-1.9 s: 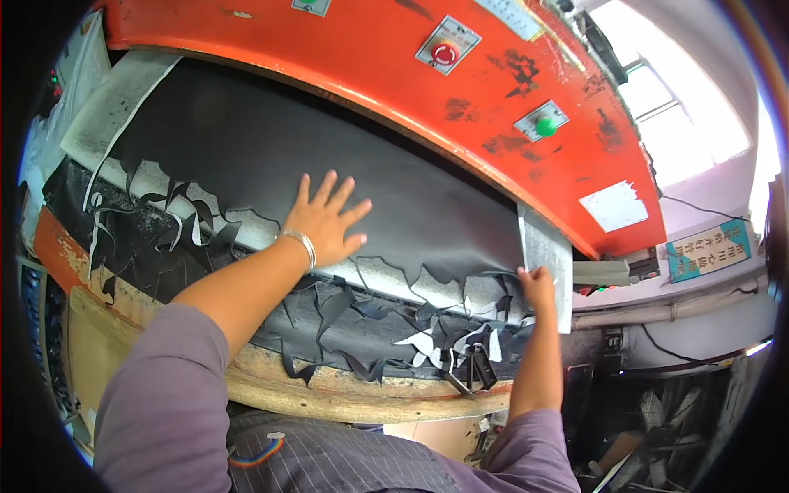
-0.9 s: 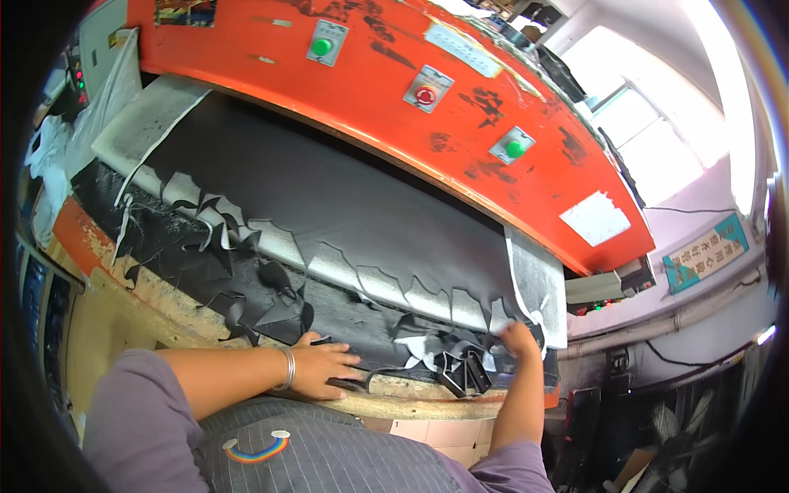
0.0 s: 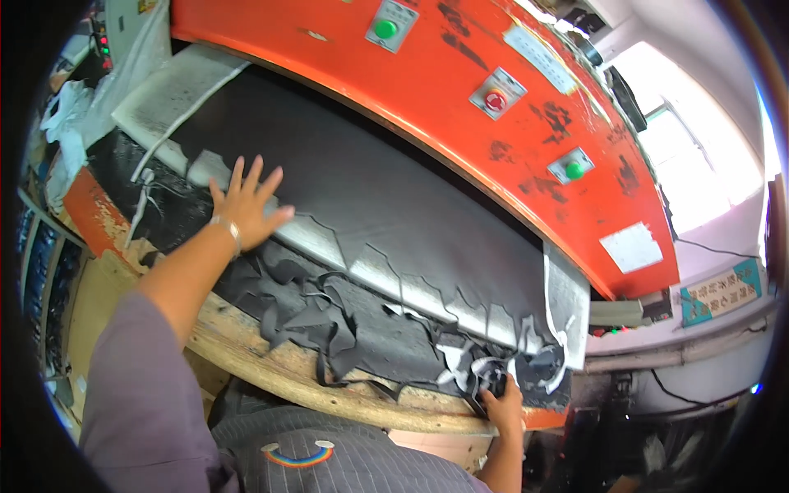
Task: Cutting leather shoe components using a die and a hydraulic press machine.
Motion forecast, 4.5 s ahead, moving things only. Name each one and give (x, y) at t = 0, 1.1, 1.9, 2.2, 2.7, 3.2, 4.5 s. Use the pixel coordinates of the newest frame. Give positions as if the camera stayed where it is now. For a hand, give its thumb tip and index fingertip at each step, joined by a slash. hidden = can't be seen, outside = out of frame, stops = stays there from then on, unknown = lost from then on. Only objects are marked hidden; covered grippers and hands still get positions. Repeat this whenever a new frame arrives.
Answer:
metal cutting die: (491, 382) (181, 125) (197, 125) (192, 127) (194, 122) (193, 113) (192, 122)
left hand: (289, 222)/(278, 178) (170, 139)/(176, 109) (161, 145)/(171, 116) (157, 153)/(169, 126) (162, 141)/(170, 115) (163, 135)/(170, 112) (162, 145)/(166, 109)
right hand: (482, 391)/(510, 374) (199, 127)/(188, 110) (187, 163)/(223, 131) (186, 166)/(219, 130) (184, 164)/(223, 135) (185, 158)/(225, 126) (200, 130)/(214, 136)

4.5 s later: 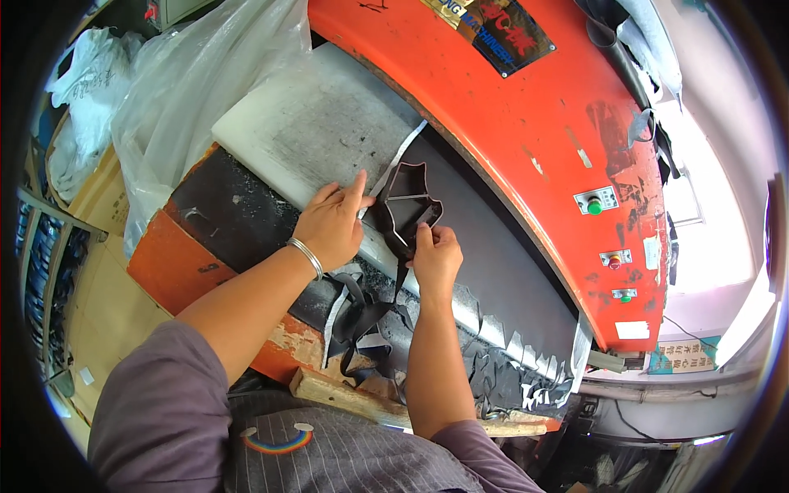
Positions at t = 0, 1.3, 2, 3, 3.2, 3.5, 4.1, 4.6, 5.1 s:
metal cutting die: (408, 207) (411, 208) (412, 210) hidden hidden hidden (447, 203) (399, 288) (461, 241)
left hand: (354, 223)/(362, 171) (368, 193)/(385, 156) (368, 198)/(388, 163) (601, 256)/(583, 253) (538, 289)/(514, 289) (426, 337)/(408, 335) (424, 350)/(402, 351) (397, 235)/(394, 230) (358, 331)/(367, 307)
right hand: (424, 225)/(431, 229) (394, 254)/(431, 224) (393, 254)/(434, 220) (643, 312)/(641, 323) (640, 324)/(640, 328) (654, 313)/(661, 309) (444, 231)/(470, 199) (387, 302)/(400, 271) (445, 259)/(465, 243)

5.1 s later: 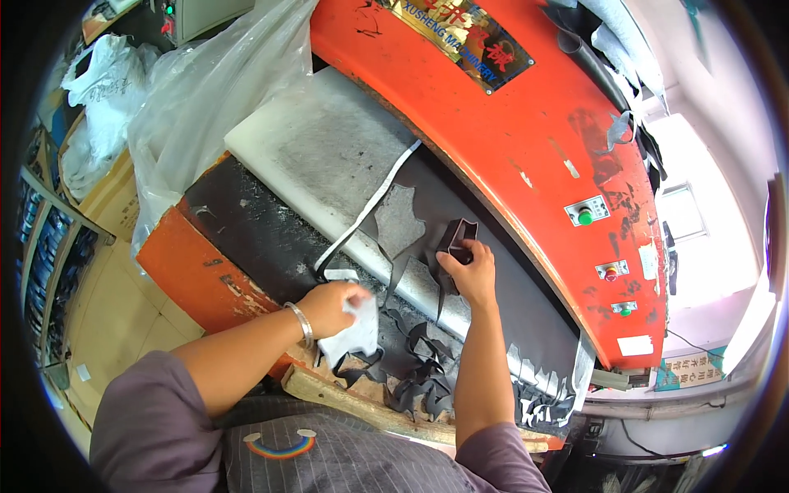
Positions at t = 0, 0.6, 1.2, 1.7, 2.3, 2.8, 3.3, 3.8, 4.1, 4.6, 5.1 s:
metal cutting die: (457, 242) (450, 241) (455, 232) (465, 236) hidden hidden hidden (497, 214) (522, 247) (545, 271) (519, 237)
cut leather piece with grey backing: (350, 330) (326, 331) (326, 331) (326, 331) (326, 331) (326, 331) (326, 331) (366, 282) (372, 258) stops
cut leather piece with grey backing: hidden hidden hidden hidden hidden hidden hidden hidden hidden (465, 296) (455, 321)
left hand: (353, 323)/(364, 301) (408, 261)/(416, 257) (412, 237)/(425, 225) (413, 239)/(425, 228) (589, 257)/(575, 259) (530, 327)/(504, 332) (459, 379)/(442, 377) (359, 277)/(341, 251) (413, 272)/(406, 248) (458, 308)/(455, 301) (486, 275)/(485, 262)
right hand: (441, 258)/(461, 245) (436, 281)/(465, 256) (439, 276)/(467, 249) (439, 278)/(470, 248) (647, 327)/(647, 329) (649, 338)/(648, 340) (615, 267)/(627, 248) (469, 241)/(486, 210) (493, 265)/(498, 248) (513, 282)/(516, 270) (492, 249)/(511, 233)

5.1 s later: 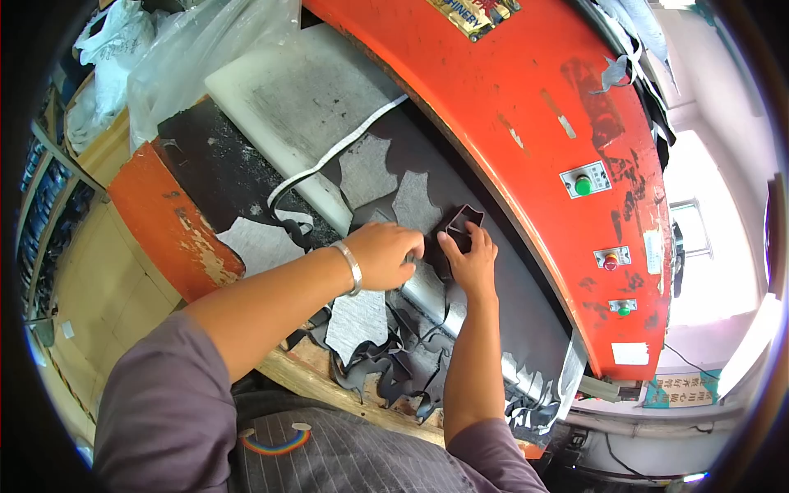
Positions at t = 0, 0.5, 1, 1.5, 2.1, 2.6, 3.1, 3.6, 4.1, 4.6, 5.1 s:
metal cutting die: (459, 234) (457, 237) (456, 238) (460, 234) hidden hidden hidden (463, 232) (437, 252) (478, 282) (473, 265)
cut leather piece with grey backing: hidden hidden hidden hidden hidden hidden hidden hidden hidden (445, 227) (390, 263)
left hand: (410, 274)/(413, 258) (415, 249)/(428, 227) (415, 251)/(430, 228) (408, 246)/(422, 222) (542, 255)/(527, 253) (420, 302)/(404, 294) (343, 305)/(336, 280) (351, 271)/(356, 236) (437, 223)/(421, 206) (444, 233)/(423, 207) (369, 270)/(370, 241)
right hand: (438, 244)/(472, 227) (436, 282)/(470, 251) (435, 284)/(467, 255) (429, 276)/(460, 247) (628, 340)/(634, 340) (567, 364)/(582, 357) (373, 412)/(391, 394) (406, 356)/(424, 327) (418, 261)/(433, 250) (467, 279)/(481, 279) (456, 271)/(478, 263)

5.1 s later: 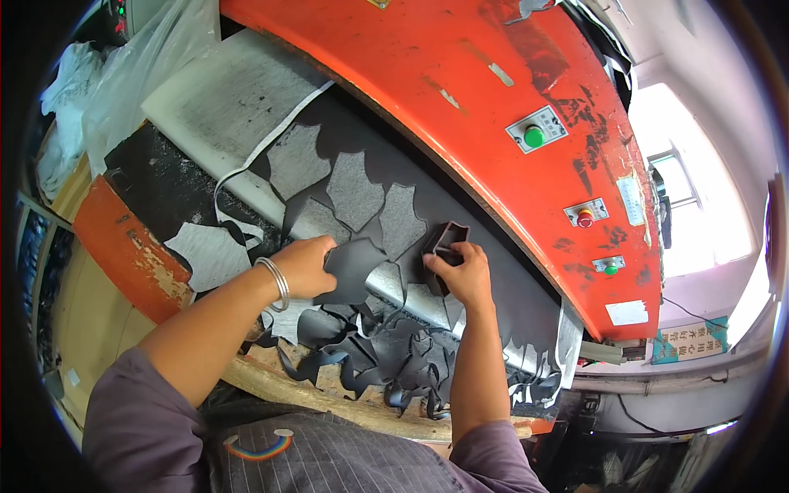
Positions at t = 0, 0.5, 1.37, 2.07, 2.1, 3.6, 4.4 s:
metal cutting die: (445, 253) (438, 268) (430, 263) (438, 262) (438, 262) (432, 255) (438, 258)
cut leather piece with grey backing: (353, 269) (315, 264) stops
left hand: (333, 279)/(330, 247) (390, 271)/(401, 243) (391, 251)/(410, 214) (390, 260)/(409, 223) (389, 261)/(408, 225) (378, 264)/(396, 227) (388, 267)/(405, 232)
right hand: (428, 262)/(451, 248) (451, 267)/(452, 271) (451, 245)/(454, 232) (438, 283)/(463, 279) (438, 286)/(470, 278) (415, 286)/(451, 266) (423, 289)/(459, 267)

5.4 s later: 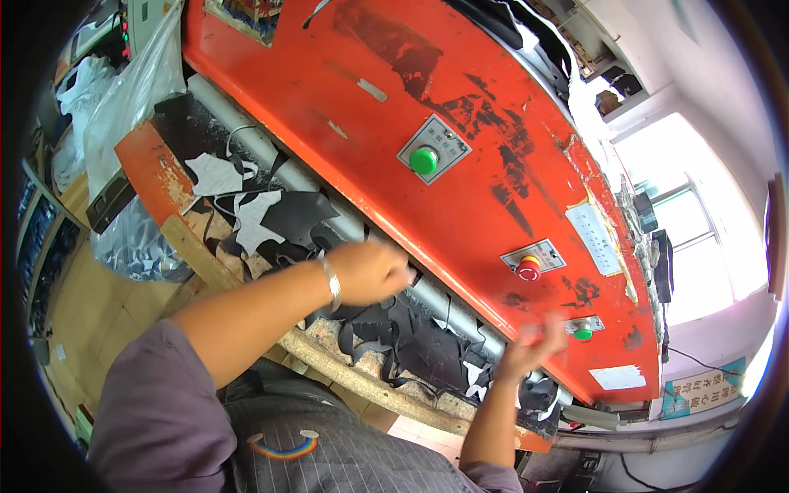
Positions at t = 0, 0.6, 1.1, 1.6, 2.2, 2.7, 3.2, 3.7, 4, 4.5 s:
metal cutting die: hidden hidden (331, 285) (320, 382) (385, 318) (394, 300) (391, 305) (394, 304) (372, 302) (394, 313)
cut leather piece with grey backing: hidden hidden hidden (330, 272) (341, 275) (339, 272) (296, 315) hidden hidden hidden
left hand: (408, 282)/(387, 282) (332, 374)/(328, 372) (300, 358)/(306, 342) (310, 381)/(333, 354) (325, 282)/(320, 255) (322, 275)/(326, 253) (269, 309)/(268, 299) (273, 319)/(286, 294) (327, 307)/(343, 280) (326, 308)/(342, 270)
right hand: (518, 333)/(546, 323) (325, 400)/(329, 376) (340, 313)/(327, 259) (303, 398)/(316, 375) (394, 344)/(387, 329) (377, 329)/(408, 304) (366, 329)/(404, 318) (391, 333)/(417, 313) (389, 312)/(392, 291) (405, 308)/(414, 317)

